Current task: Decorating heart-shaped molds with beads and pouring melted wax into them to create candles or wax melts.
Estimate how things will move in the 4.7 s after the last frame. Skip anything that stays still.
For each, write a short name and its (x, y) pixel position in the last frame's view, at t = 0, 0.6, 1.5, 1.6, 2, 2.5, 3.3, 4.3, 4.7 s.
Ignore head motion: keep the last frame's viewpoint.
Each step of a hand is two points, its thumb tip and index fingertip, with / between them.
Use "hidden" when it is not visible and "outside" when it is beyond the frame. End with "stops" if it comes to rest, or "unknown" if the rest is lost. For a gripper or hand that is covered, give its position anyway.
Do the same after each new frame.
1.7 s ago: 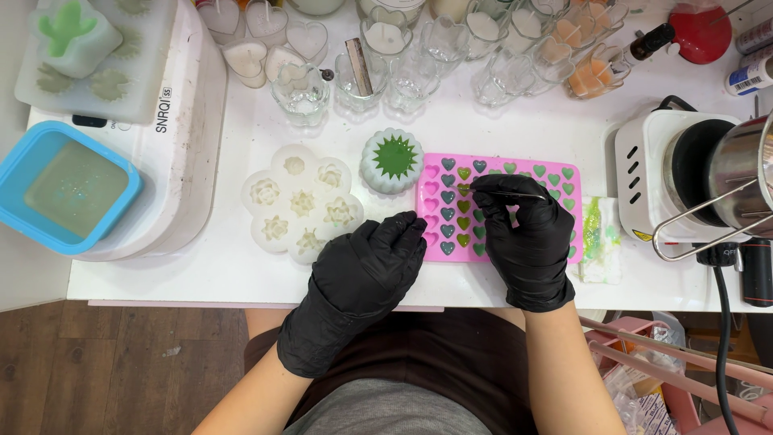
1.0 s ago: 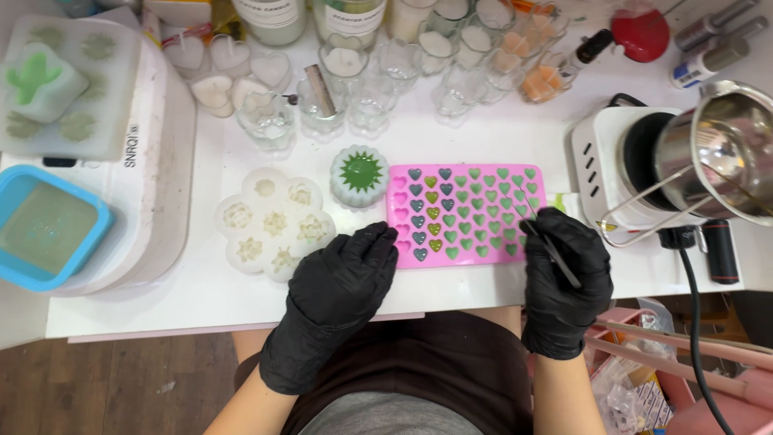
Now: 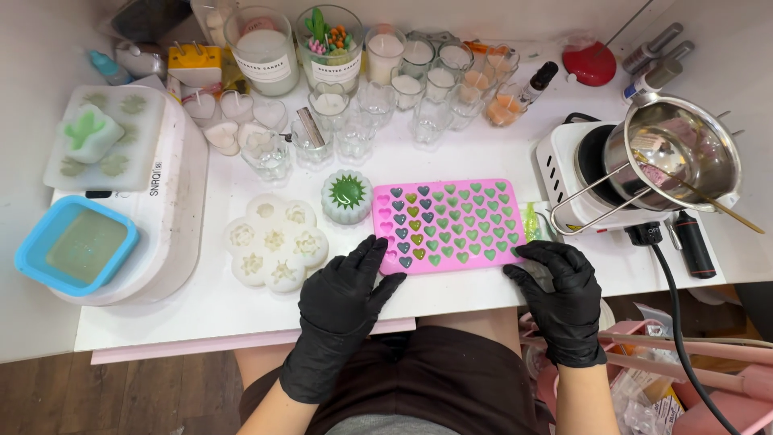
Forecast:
pink silicone heart mold: (448, 226) (446, 228) (444, 212) (445, 212) (440, 208) (435, 198) stops
long gold stirring spoon: (707, 198) (707, 198) (707, 198) (707, 198) (707, 198) (707, 198) (707, 198) (707, 198) (680, 180)
left hand: (397, 275)/(381, 240) (396, 277)/(380, 240) (400, 262)/(383, 223) (400, 261)/(383, 222) (396, 257)/(384, 219) (383, 249)/(378, 212) (390, 243)/(401, 224) (537, 213)/(563, 236) (586, 207)/(608, 231)
right hand: (510, 271)/(523, 250) (499, 273)/(519, 244) (486, 249)/(505, 223) (487, 249)/(507, 224) (492, 246)/(516, 221) (718, 286)/(759, 298) (602, 259)/(611, 253) (611, 265)/(582, 269) (694, 230)/(719, 220)

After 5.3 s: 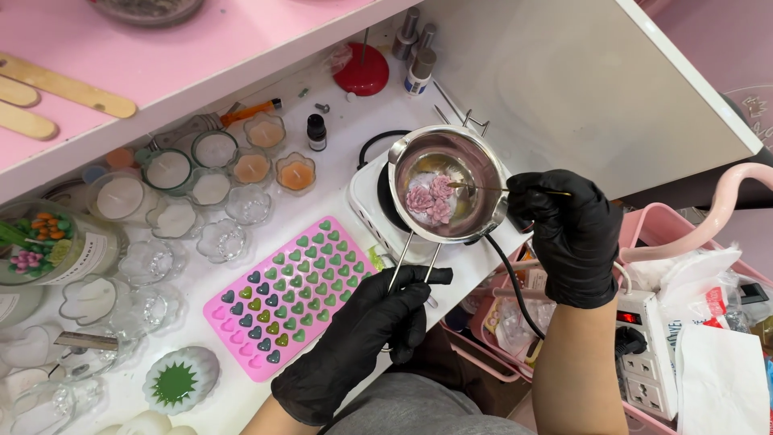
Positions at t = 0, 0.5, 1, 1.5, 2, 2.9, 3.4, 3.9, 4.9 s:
long gold stirring spoon: (507, 190) (475, 190) (471, 195) (484, 200) (485, 179) (475, 180) (462, 180) (498, 175) (483, 168)
left hand: (418, 290)/(446, 278) (418, 289)/(449, 280) (418, 287)/(448, 278) (415, 290)/(444, 279) (416, 290)/(447, 279) (416, 290)/(446, 277) (417, 290)/(447, 279) (415, 288)/(442, 281) (347, 290)/(359, 257)
right hand: (532, 195)/(540, 182) (499, 202)/(489, 190) (483, 201)/(481, 192) (504, 197)/(491, 196) (505, 181)/(503, 171) (498, 181)/(489, 174) (481, 178)/(471, 173) (515, 172)/(510, 170) (506, 168)/(497, 160)

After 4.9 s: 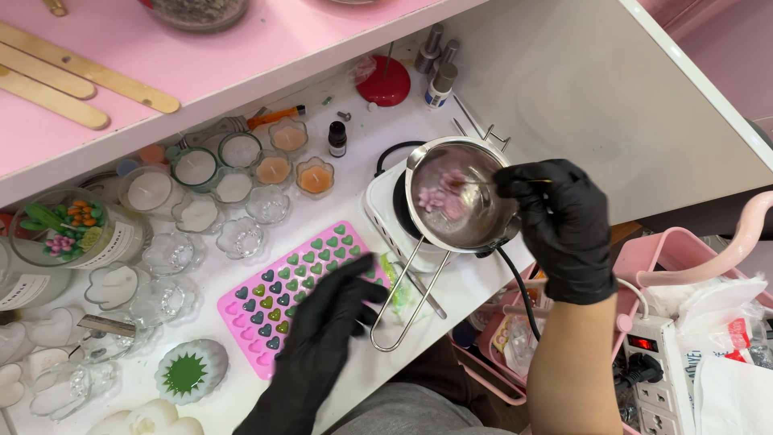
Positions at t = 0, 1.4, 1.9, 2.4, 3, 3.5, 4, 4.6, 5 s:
long gold stirring spoon: (498, 182) (500, 230) (499, 205) (513, 197) (502, 206) (510, 213) (508, 213) (500, 211) (500, 197)
left hand: (358, 294)/(372, 263) (301, 351)/(314, 330) (300, 346)/(315, 327) stops
right hand: (520, 184)/(512, 177) (524, 224)/(516, 222) (522, 209)/(509, 202) (533, 195)/(532, 190) (519, 201)/(510, 200) (534, 209)/(520, 203) (527, 207)/(519, 203) (504, 212)/(498, 205) (514, 193)/(504, 190)

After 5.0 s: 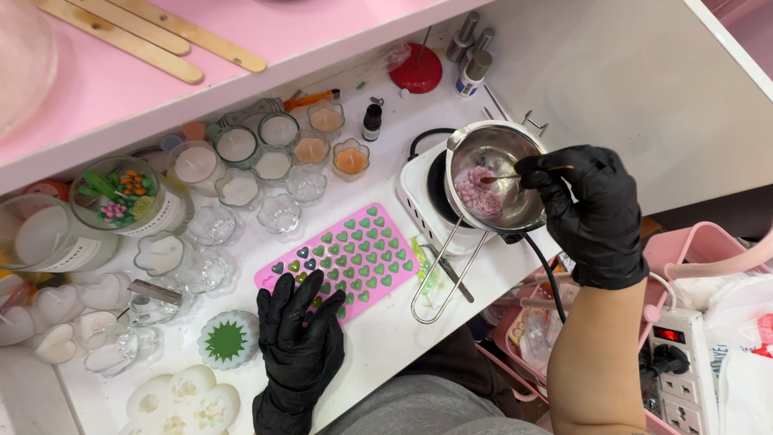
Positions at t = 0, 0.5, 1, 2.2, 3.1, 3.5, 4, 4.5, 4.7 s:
long gold stirring spoon: (527, 174) (511, 180) (506, 181) (528, 191) (534, 167) (521, 173) (555, 172) (523, 171) (544, 177)
left hand: (326, 314)/(340, 295) (327, 314)/(339, 295) (330, 325)/(344, 305) (310, 310)/(321, 292) (316, 298)/(331, 282) stops
right hand: (540, 171)/(532, 167) (527, 188)/(525, 180) (517, 186)/(507, 176) (558, 193)/(560, 176) (563, 173)/(565, 158) (551, 184)/(549, 168) (583, 175)/(587, 166) (550, 178)/(554, 167) (572, 193)/(579, 184)

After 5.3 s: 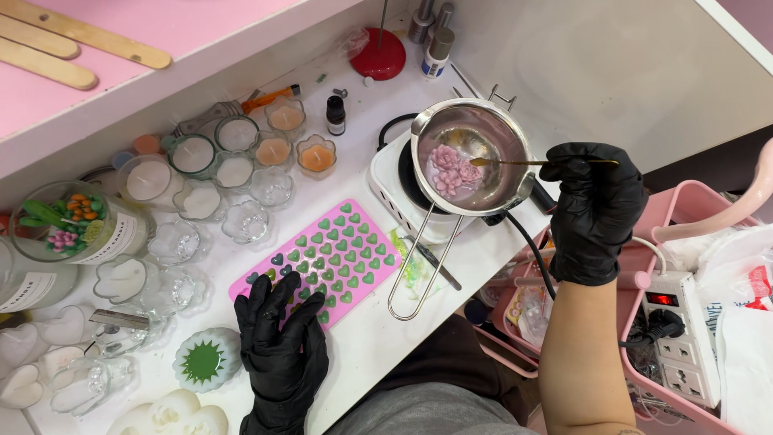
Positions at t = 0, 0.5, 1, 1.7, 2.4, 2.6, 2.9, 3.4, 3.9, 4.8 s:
long gold stirring spoon: (541, 162) (533, 168) (524, 172) (535, 162) (514, 162) (510, 161) (517, 163) (508, 200) stops
left hand: (309, 317)/(321, 295) (310, 317)/(321, 297) (310, 316)/(320, 294) (310, 315)/(319, 293) (310, 314)/(319, 294) (310, 316)/(319, 294) (310, 317)/(319, 295) (306, 319)/(318, 302) (307, 327)/(319, 308) (305, 334)/(317, 321)
right hand: (569, 162)/(568, 159) (565, 164)/(561, 164) (540, 166)/(542, 162) (564, 167)/(564, 158) (540, 166)/(538, 159) (539, 167)/(539, 158) (541, 167)/(543, 156) (565, 191)/(578, 151) (484, 234)/(507, 206) (486, 224)/(504, 207)

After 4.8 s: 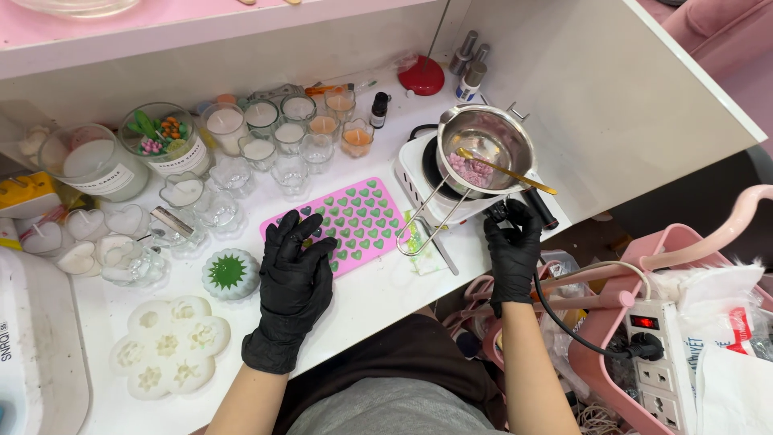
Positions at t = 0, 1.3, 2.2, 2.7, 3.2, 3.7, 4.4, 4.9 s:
translucent rectangular succulent mold tray: hidden outside outside (20, 358) (48, 306) outside hidden outside
small green cactus mold: hidden outside outside outside (29, 314) outside hidden outside
left hand: (320, 259)/(334, 247) (336, 275)/(340, 262) outside outside outside unknown
right hand: (491, 218)/(510, 205) (512, 208)/(532, 196) (310, 354)/(282, 345) (63, 350)/(67, 292) (76, 284)/(96, 276) outside/(14, 316) unknown

